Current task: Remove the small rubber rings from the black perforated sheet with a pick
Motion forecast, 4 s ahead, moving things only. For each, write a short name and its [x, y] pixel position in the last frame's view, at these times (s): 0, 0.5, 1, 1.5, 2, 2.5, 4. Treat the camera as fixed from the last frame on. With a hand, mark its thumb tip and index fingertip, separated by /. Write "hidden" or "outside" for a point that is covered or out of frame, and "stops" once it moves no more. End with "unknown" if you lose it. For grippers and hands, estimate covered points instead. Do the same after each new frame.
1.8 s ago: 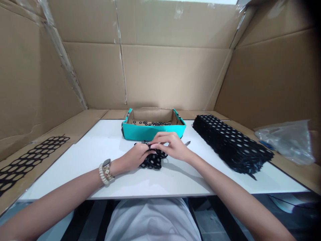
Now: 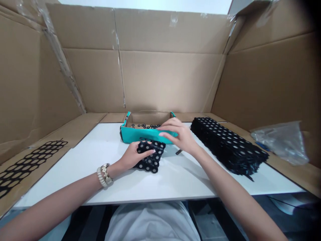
left hand: [155, 150]/[153, 146] [155, 150]/[153, 145] [154, 148]/[150, 141] [153, 147]/[149, 135] [155, 152]/[151, 142] [155, 151]/[152, 144] [154, 152]/[155, 155]
right hand: [160, 135]/[157, 130] [160, 132]/[158, 136] [169, 124]/[165, 117] [156, 150]/[153, 143] [171, 125]/[168, 132] [176, 116]/[176, 104] [150, 146]/[144, 147]

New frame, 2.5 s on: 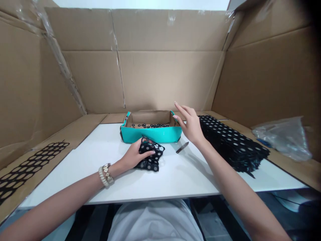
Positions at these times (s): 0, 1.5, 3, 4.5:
left hand: [155, 150]/[152, 143] [154, 151]/[155, 154] [154, 151]/[153, 146] [151, 146]/[150, 139]
right hand: [175, 115]/[175, 103] [149, 145]/[144, 147] [176, 115]/[174, 114] [156, 144]/[154, 139]

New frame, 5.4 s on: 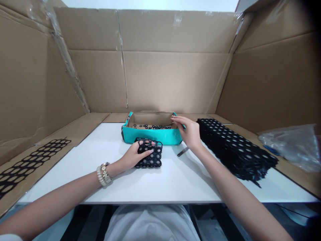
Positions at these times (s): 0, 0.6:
right hand: [175, 121]/[170, 120] [157, 139]/[155, 137]

